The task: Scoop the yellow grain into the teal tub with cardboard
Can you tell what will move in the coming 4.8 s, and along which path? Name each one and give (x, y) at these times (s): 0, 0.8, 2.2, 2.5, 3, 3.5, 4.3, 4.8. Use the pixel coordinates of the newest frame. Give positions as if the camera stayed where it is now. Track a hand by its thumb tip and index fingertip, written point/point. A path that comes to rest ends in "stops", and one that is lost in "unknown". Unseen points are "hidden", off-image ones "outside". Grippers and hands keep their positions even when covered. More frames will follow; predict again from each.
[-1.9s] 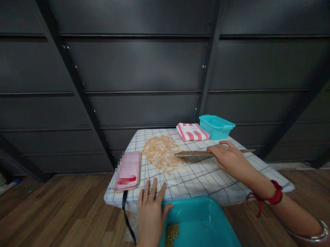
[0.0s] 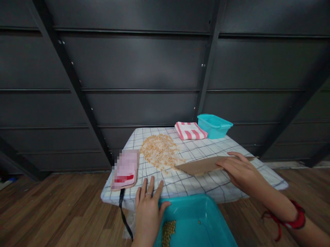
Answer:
brown cardboard piece: (210, 164) (215, 163) (218, 181) (220, 173) (222, 176) (229, 183) (223, 168) (219, 176)
right hand: (228, 165)/(215, 167) (233, 165)/(220, 167) (244, 184)/(228, 185) (243, 179)/(227, 178) (246, 182)/(229, 181) (255, 188)/(236, 187) (248, 172)/(230, 171) (244, 177)/(226, 178)

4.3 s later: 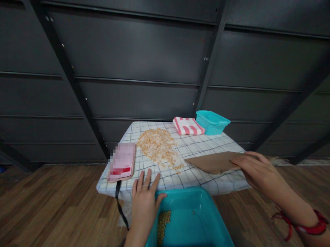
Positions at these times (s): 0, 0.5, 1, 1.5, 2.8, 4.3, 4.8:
brown cardboard piece: (222, 162) (218, 170) (218, 171) (226, 173) (227, 173) (218, 176) (218, 186)
right hand: (246, 166)/(229, 165) (242, 171)/(225, 172) (243, 174)/(225, 174) (254, 180)/(236, 178) (251, 180)/(236, 178) (240, 180)/(226, 180) (242, 192)/(229, 190)

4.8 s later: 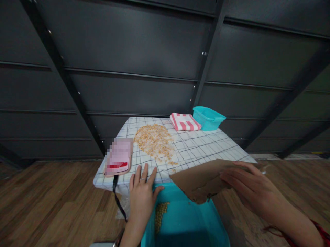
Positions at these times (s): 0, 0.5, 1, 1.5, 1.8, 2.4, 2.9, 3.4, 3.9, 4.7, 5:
brown cardboard piece: (211, 177) (216, 170) (218, 170) (218, 170) (217, 173) (219, 183) (219, 175) (215, 169) (210, 173) (216, 180) (212, 174)
right hand: (233, 182)/(221, 181) (239, 175)/(225, 173) (243, 175)/(226, 174) (243, 176)/(226, 175) (241, 177)/(226, 176) (245, 185)/(229, 184) (244, 180)/(228, 179) (235, 174)/(223, 173) (228, 177)/(217, 176) (238, 184)/(224, 182) (233, 179)/(220, 178)

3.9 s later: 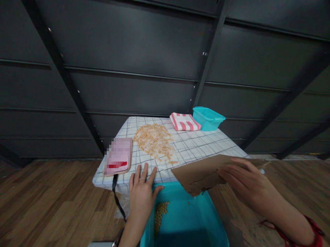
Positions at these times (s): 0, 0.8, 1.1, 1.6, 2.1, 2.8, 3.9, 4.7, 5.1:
brown cardboard piece: (210, 172) (216, 179) (212, 173) (215, 176) (214, 167) (203, 165) (202, 159) (202, 162) (204, 170)
right hand: (227, 176)/(217, 176) (237, 183)/(223, 181) (232, 178)/(220, 177) (237, 182)/(224, 180) (233, 172)/(221, 171) (223, 167)/(209, 168) (223, 163)/(209, 164) (222, 164)/(209, 166) (222, 171)/(211, 173)

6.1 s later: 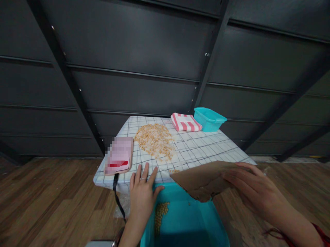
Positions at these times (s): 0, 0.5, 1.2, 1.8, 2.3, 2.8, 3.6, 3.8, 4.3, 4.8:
brown cardboard piece: (213, 178) (212, 174) (222, 174) (221, 179) (221, 179) (220, 179) (220, 184) (221, 180) (217, 176) (219, 176)
right hand: (238, 181)/(222, 180) (237, 177)/(220, 177) (250, 180)/(232, 178) (249, 185)/(232, 182) (246, 186)/(232, 183) (245, 185)/(230, 183) (245, 189)/(230, 186) (246, 187)/(231, 184) (242, 183)/(228, 181) (244, 181)/(228, 181)

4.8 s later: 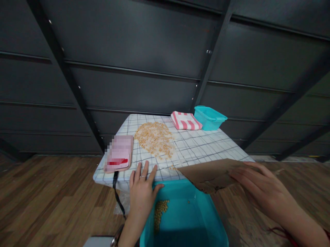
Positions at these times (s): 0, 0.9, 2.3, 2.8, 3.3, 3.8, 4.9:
brown cardboard piece: (219, 174) (219, 171) (220, 181) (220, 171) (213, 173) (215, 174) (217, 178)
right hand: (244, 180)/(228, 179) (243, 178)/(228, 176) (245, 187)/(229, 183) (243, 178)/(229, 176) (233, 178)/(221, 176) (241, 180)/(224, 178) (239, 182)/(225, 180)

